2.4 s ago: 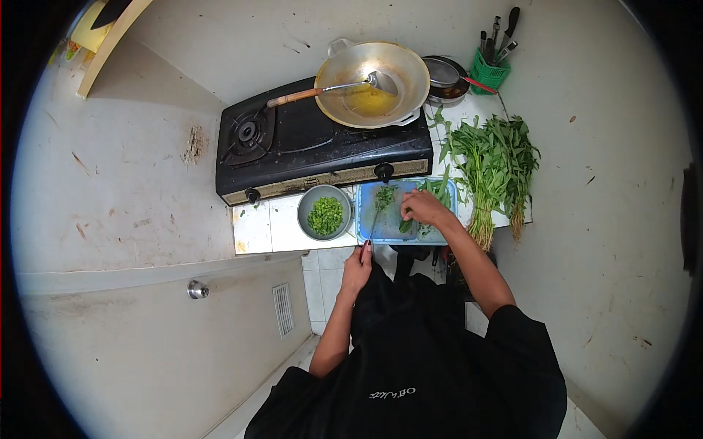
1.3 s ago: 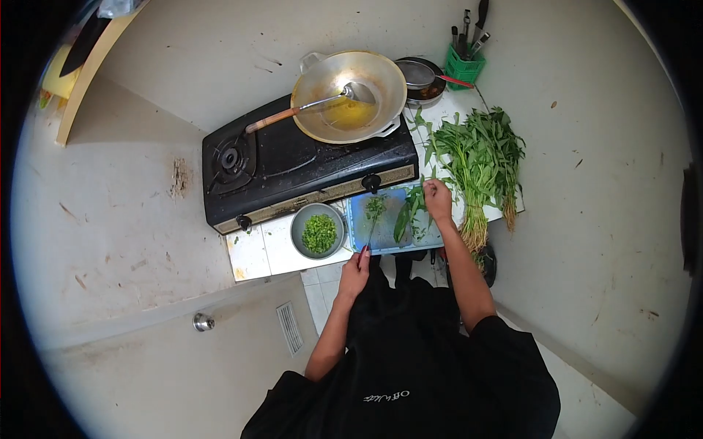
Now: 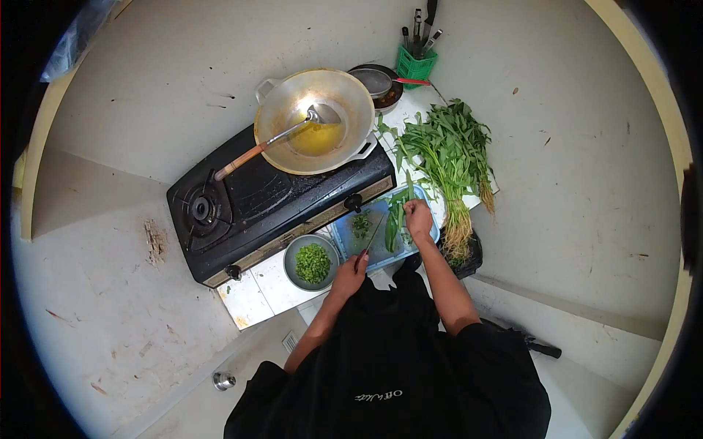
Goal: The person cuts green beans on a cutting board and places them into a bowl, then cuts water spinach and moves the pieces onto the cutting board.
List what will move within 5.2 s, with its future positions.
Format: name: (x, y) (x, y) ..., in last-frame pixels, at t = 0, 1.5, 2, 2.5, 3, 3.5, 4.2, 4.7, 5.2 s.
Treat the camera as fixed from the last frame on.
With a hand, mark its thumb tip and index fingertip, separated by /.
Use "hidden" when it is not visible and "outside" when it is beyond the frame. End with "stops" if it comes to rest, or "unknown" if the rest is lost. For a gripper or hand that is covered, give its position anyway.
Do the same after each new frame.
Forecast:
left hand: (366, 254)/(362, 259) (365, 263)/(359, 269) (359, 265)/(354, 272) (366, 264)/(360, 270) stops
right hand: (406, 204)/(408, 203) (397, 231)/(403, 227) (392, 233)/(396, 224) (393, 235)/(398, 221) (393, 236)/(405, 219) (394, 236)/(401, 228) (393, 236)/(396, 232) (392, 236)/(396, 226) (390, 242)/(397, 225)

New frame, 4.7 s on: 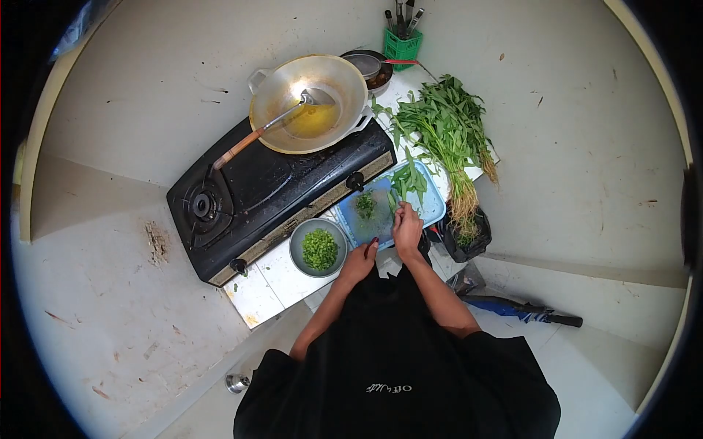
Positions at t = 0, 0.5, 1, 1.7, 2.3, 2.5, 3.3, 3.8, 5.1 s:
small kitchen knife with red and black handle: (380, 232) (382, 228) (381, 230) (381, 230) (380, 231) (379, 231) (370, 228) (365, 227) (369, 235)
left hand: (376, 241)/(369, 251) (376, 240)/(370, 246) (375, 240)/(369, 247) (376, 241)/(370, 247) (374, 242)/(368, 250) (374, 242)/(369, 250) (368, 238)/(365, 248) (362, 237)/(361, 247) (366, 247)/(363, 257)
right hand: (397, 212)/(400, 202) (397, 219)/(402, 200) (400, 210)/(402, 208) (396, 218)/(394, 214) (398, 214)/(397, 212) (395, 213)/(397, 210) (397, 210)/(391, 205) (397, 206)/(391, 205) (386, 217)/(381, 212)

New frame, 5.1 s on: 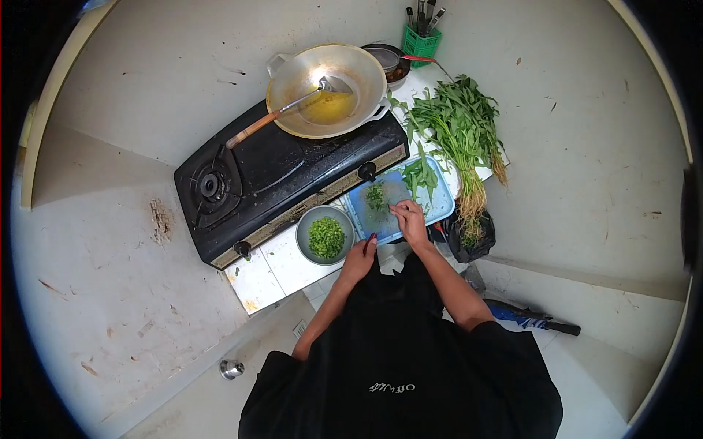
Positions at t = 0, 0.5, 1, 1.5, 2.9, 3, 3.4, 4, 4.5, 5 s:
left hand: (374, 238)/(370, 248) (376, 235)/(372, 243) (378, 238)/(374, 244) (379, 238)/(373, 242) (385, 231)/(378, 235) (387, 228)/(379, 233) (381, 231)/(374, 234) (384, 237)/(376, 242) stops

